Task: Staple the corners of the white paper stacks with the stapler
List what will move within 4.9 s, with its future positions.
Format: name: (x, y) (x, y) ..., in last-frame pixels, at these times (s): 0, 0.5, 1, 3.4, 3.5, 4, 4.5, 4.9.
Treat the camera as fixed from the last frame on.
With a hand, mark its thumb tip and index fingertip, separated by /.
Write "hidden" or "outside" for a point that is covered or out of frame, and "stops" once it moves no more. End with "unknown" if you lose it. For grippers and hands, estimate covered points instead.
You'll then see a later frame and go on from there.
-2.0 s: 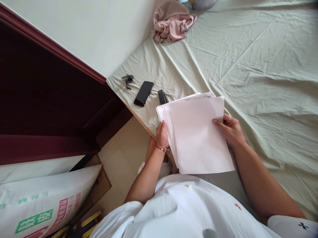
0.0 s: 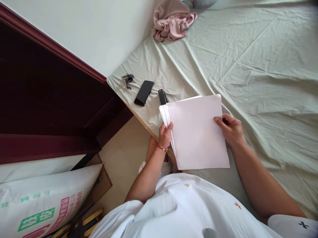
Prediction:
white paper stack: (197, 133) (183, 124) (173, 106) (185, 111) (184, 110) (189, 102) (198, 116) (205, 136)
left hand: (172, 122)/(174, 121) (163, 120)/(159, 118) (152, 114)/(155, 110) unknown
right hand: (214, 119)/(218, 123) (214, 118)/(217, 112) (203, 133)/(199, 128) (212, 123)/(206, 114) (211, 122)/(206, 113) (208, 121)/(206, 114) (225, 105)/(237, 85) (207, 108)/(218, 113)

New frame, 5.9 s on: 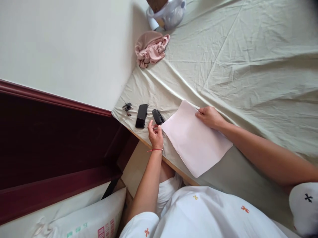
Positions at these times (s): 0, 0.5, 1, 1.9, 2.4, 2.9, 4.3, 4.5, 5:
white paper stack: (196, 138) (196, 139) (197, 140) (197, 138) (196, 139) (197, 139) (198, 142) (192, 137) (190, 132)
left hand: (159, 126)/(152, 120) (160, 127)/(155, 119) (161, 125)/(155, 118) (160, 125)/(156, 119) (161, 126)/(156, 120) (162, 127)/(156, 120) (158, 130)/(153, 120) (150, 128)/(150, 124) (169, 136)/(166, 141)
right hand: (197, 115)/(203, 119) (199, 115)/(203, 118) (199, 116)/(202, 118) (198, 115)/(202, 117) (199, 114)/(201, 117) (198, 113)/(199, 116) (193, 116)/(201, 119) (195, 113)/(200, 116) (194, 111)/(195, 114)

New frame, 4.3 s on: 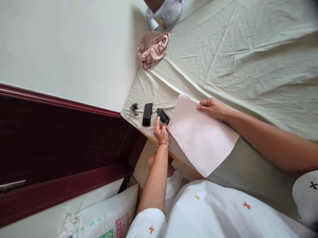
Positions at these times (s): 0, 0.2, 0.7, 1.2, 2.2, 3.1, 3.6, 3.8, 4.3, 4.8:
white paper stack: (201, 135) (196, 131) (193, 125) (192, 128) (193, 126) (169, 109) (171, 117) (172, 118) (169, 118) (169, 122)
left hand: (163, 126)/(157, 117) (155, 124)/(155, 121) (173, 131)/(171, 136) (167, 129)/(168, 129) (178, 131)/(172, 126) (158, 130)/(155, 128) (157, 134)/(152, 131) (153, 136)/(146, 132) (163, 137)/(155, 129) (165, 136)/(160, 132)
right hand: (195, 109)/(204, 112) (196, 105)/(202, 108) (195, 103)/(197, 107) (194, 113)/(191, 111) (195, 116)/(195, 115) (198, 111)/(195, 109) (196, 119)/(193, 116) (197, 117)/(194, 114) (197, 122)/(192, 117) (195, 123)/(194, 119)

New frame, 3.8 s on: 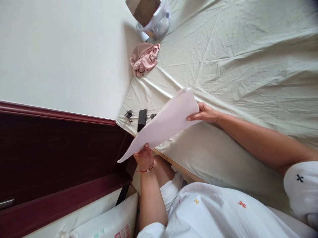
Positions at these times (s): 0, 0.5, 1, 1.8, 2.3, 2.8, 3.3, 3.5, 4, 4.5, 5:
white paper stack: (165, 124) (163, 123) (163, 128) (184, 148) (192, 143) (192, 138) stops
black stapler: (153, 116) (153, 116) (153, 116) (153, 116) (153, 116) (153, 116) (153, 116) (153, 116) (153, 116) (153, 116) (160, 119)
left hand: (148, 143)/(141, 139) (158, 143)/(150, 136) (160, 142)/(156, 138) (160, 152)/(161, 153) (166, 137)/(163, 138) (162, 130)/(156, 130) (157, 132)/(156, 125) (161, 134)/(165, 130) (160, 134)/(161, 128) (157, 136)/(159, 129) (156, 135)/(158, 123)
right hand: (188, 121)/(185, 118) (188, 126)/(185, 122) (188, 127)/(187, 123) (187, 126)/(179, 118) (189, 120)/(196, 118) (191, 118)/(192, 119) stops

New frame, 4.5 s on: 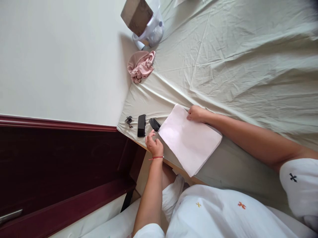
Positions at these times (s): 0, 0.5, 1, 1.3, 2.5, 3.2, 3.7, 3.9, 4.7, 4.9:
white paper stack: (189, 139) (191, 139) (191, 139) (193, 147) (185, 134) (185, 135) (185, 135) (186, 137) stops
left hand: (156, 140)/(158, 133) (155, 138)/(157, 126) (156, 137)/(160, 128) (152, 136)/(150, 129) (161, 139)/(161, 138) (157, 139)/(160, 138) (157, 139)/(159, 138) (158, 139)/(160, 138) (154, 140)/(161, 136) unknown
right hand: (190, 119)/(189, 121) (190, 119)/(189, 121) (190, 119)/(190, 121) (186, 124)/(188, 127) (186, 116)/(183, 115) (186, 116)/(181, 116) (186, 117)/(186, 116) (186, 117)/(187, 117) (184, 116)/(189, 116) (184, 116)/(189, 116)

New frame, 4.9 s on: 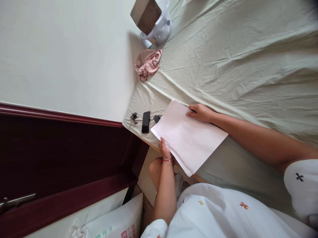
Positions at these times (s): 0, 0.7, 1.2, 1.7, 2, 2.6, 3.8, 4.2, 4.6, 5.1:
white paper stack: (189, 136) (184, 134) (184, 136) (181, 133) (161, 131) (164, 122) (165, 132) (165, 126) stops
right hand: (188, 114)/(193, 114) (185, 116)/(184, 108) (186, 126)/(186, 124) (186, 126)/(187, 123) (187, 126)/(185, 121) (187, 114)/(184, 112) (186, 128)/(184, 123) (188, 128)/(186, 124) (187, 127)/(187, 124) (186, 118)/(183, 102)

